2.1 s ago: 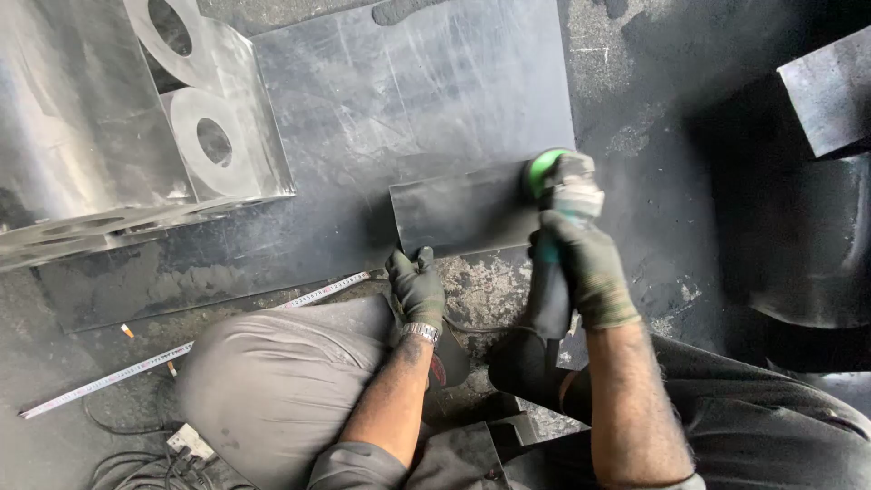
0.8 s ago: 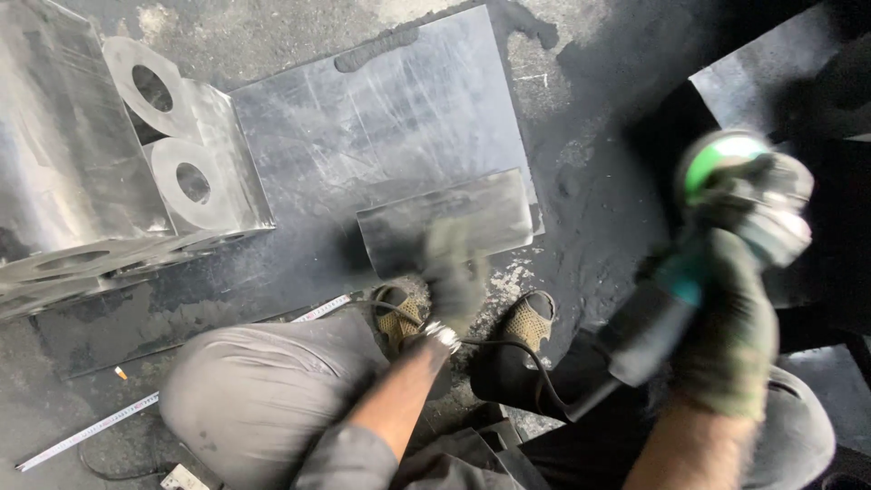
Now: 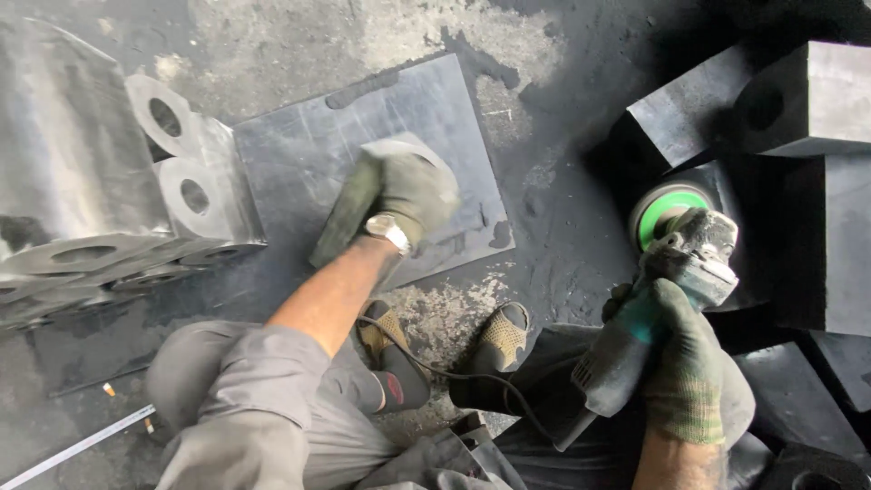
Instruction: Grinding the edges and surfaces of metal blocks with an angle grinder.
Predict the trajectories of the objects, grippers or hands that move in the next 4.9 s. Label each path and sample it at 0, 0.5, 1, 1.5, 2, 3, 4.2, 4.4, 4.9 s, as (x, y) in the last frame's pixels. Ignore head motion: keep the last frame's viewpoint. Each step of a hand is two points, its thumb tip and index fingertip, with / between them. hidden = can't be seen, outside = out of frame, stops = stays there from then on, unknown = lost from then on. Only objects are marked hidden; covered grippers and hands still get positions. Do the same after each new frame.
angle grinder with green disc: (660, 299) (644, 305) (642, 306) (641, 315) (609, 346) (463, 378) (471, 371) (467, 372) (450, 376)
dark D-shaped block with hole: (381, 201) (378, 260) (364, 249) (358, 227) (396, 234) (412, 234) stops
left hand: (444, 179)/(423, 153) (393, 253)/(391, 203) (351, 217)/(369, 189) (329, 206)/(316, 185) (392, 216)/(358, 202) (407, 216)/(393, 180) (407, 217)/(392, 179) (408, 217)/(392, 178) (394, 194)/(394, 181)
right hand: (674, 289)/(650, 276) (648, 294)/(633, 286) (646, 293)/(627, 289) (641, 296)/(626, 291) (606, 340)/(591, 323) (446, 400)/(448, 380) (458, 391)/(461, 377) (452, 388)/(456, 376) (431, 394)/(437, 377)

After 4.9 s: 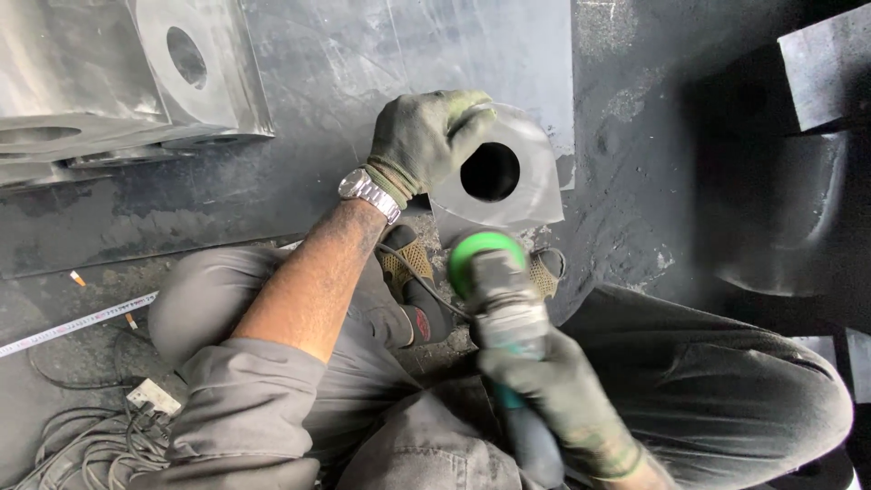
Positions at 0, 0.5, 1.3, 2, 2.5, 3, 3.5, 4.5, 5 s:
angle grinder with green disc: (512, 343) (504, 344) (556, 329) (547, 332) (538, 322) (559, 301) (561, 311) (567, 327) (590, 307)
right hand: (491, 360)/(492, 339) (492, 358)/(490, 339) (539, 343)/(535, 331) (533, 349)/(531, 333) (516, 343)/(517, 320) (540, 318)/(535, 303) (542, 330)/(538, 316) (553, 349)/(551, 334) (578, 321)/(568, 310)

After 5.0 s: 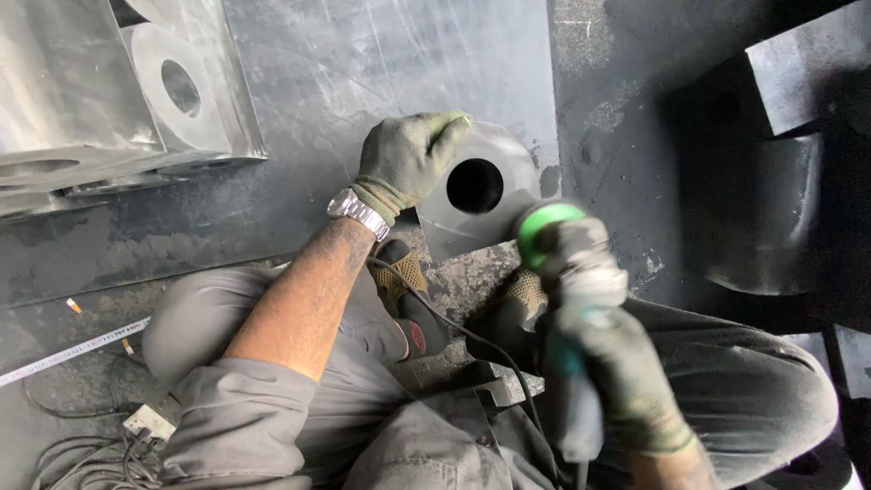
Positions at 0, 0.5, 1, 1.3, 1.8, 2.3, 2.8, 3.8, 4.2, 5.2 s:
angle grinder with green disc: (580, 313) (599, 365) (515, 371) (537, 358) (547, 346) (555, 331) (555, 321) (567, 295) (559, 311) (594, 371)
left hand: (463, 123)/(462, 117) (457, 170)/(471, 121) (483, 167)/(535, 138) (482, 174)/(526, 131) (482, 170)/(516, 128) (501, 140)/(508, 127) (498, 126)/(507, 124) (491, 116)/(505, 131) (493, 119)/(505, 132) (472, 179)/(442, 124)
right hand: (568, 327)/(559, 317) (592, 384)/(587, 378) (500, 400)/(495, 367) (530, 385)/(523, 361) (539, 375)/(532, 352) (544, 361)/(539, 341) (538, 339)/(534, 326) (554, 321)/(545, 309) (543, 334)/(538, 319) (584, 394)/(578, 395)

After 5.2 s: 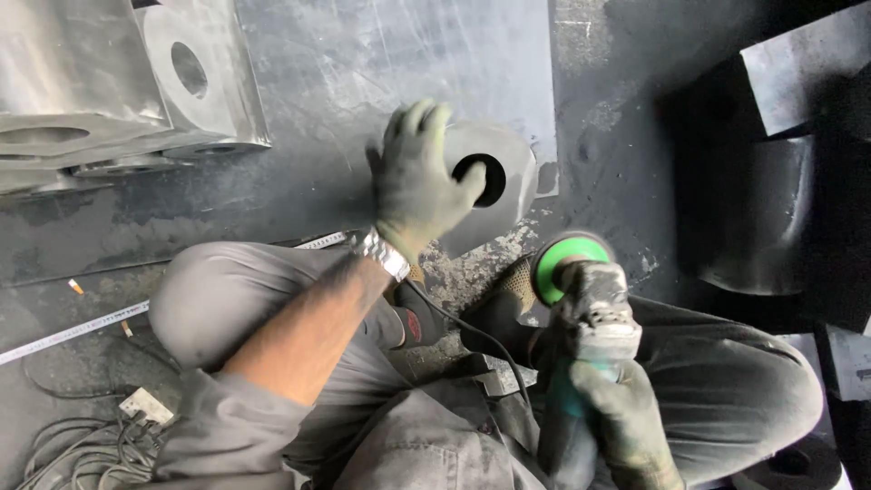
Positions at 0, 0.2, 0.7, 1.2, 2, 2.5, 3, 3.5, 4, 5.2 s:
angle grinder with green disc: (588, 354) (587, 353) (518, 346) (542, 320) (561, 284) (563, 290) (569, 294) (557, 322) (545, 332) (571, 278)
left hand: (471, 163)/(444, 107) (457, 171)/(455, 114) (509, 126)/(514, 100) (495, 107)/(498, 94) (489, 100)/(488, 76) (488, 98)/(487, 91) (485, 96)/(484, 90) (485, 96)/(484, 89) (487, 95)/(486, 85) (485, 96)/(486, 93)
right hand: (579, 376)/(572, 377) (581, 366)/(571, 366) (501, 371)/(497, 349) (526, 334)/(526, 323) (551, 308)/(542, 292) (553, 312)/(549, 301) (557, 319)/(549, 308) (540, 345)/(538, 336) (534, 354)/(530, 339) (556, 293)/(550, 289)

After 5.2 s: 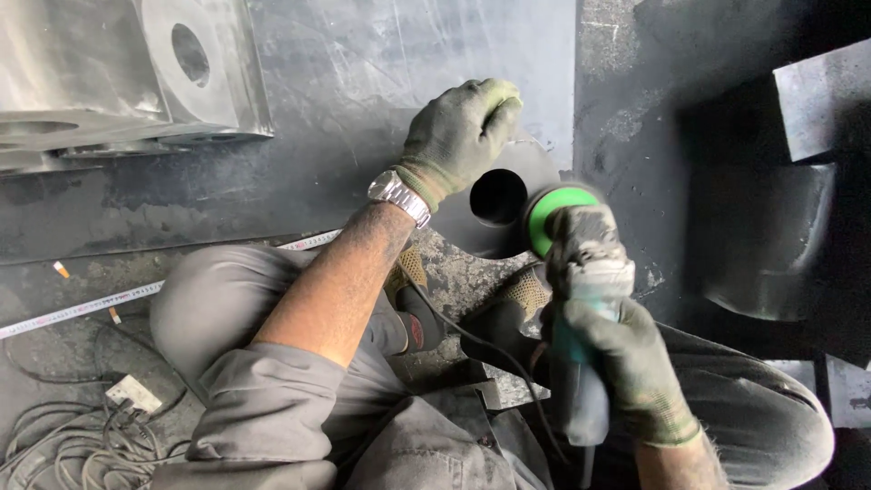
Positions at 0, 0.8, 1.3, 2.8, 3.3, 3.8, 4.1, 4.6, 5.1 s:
angle grinder with green disc: (588, 299) (524, 338) (527, 335) (563, 361) (518, 333) (564, 343) (572, 314) (577, 313) (569, 338)
left hand: (514, 104)/(514, 100) (509, 104)/(502, 107) (513, 105)/(504, 107) (507, 127)/(525, 111) (520, 112)/(517, 111) (516, 111)/(515, 106) (513, 113)/(513, 110) (513, 107)/(495, 122) (512, 108)/(488, 127)
right hand: (572, 315)/(564, 308) (513, 365)/(513, 338) (519, 363)/(516, 338) (543, 388)/(541, 353) (498, 365)/(502, 335) (559, 374)/(555, 341) (558, 338)/(549, 328) (557, 341)/(551, 325) (560, 366)/(552, 341)

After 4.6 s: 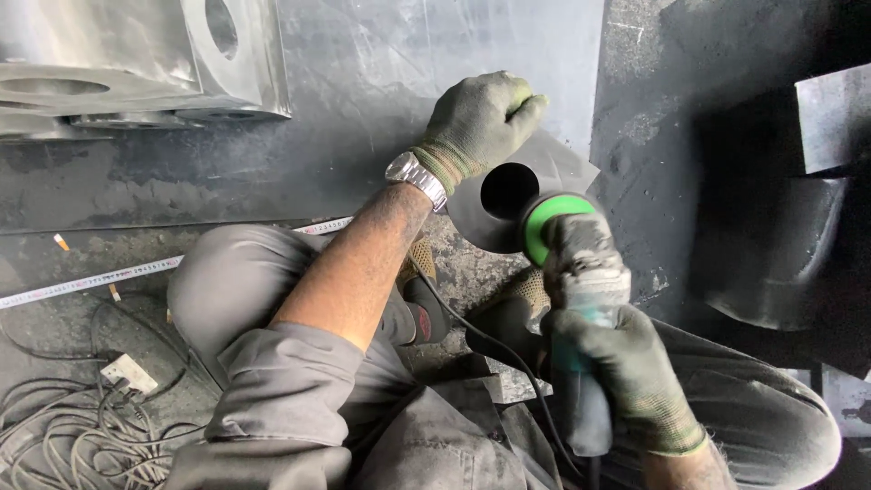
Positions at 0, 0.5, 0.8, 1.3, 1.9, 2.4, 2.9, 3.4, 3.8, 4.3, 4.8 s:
angle grinder with green disc: (588, 308) (578, 332) (565, 337) (580, 334) (644, 356) (588, 353) (603, 352) (584, 336) (590, 343) (571, 349) (548, 350)
left hand: (541, 101)/(520, 116) (540, 102)/(512, 120) (539, 102)/(514, 115) (539, 103)/(513, 119) (497, 162)/(510, 82) (510, 171)/(564, 118) (511, 173)/(563, 123) (512, 177)/(563, 128) stops
right hand: (569, 333)/(561, 319) (569, 358)/(560, 335) (552, 366)/(550, 343) (574, 366)/(565, 342) (634, 364)/(625, 363) (570, 368)/(565, 361) (592, 372)/(581, 366) (566, 355)/(564, 343) (586, 373)/(576, 350) (556, 373)/(552, 351) (537, 375)/(532, 346)

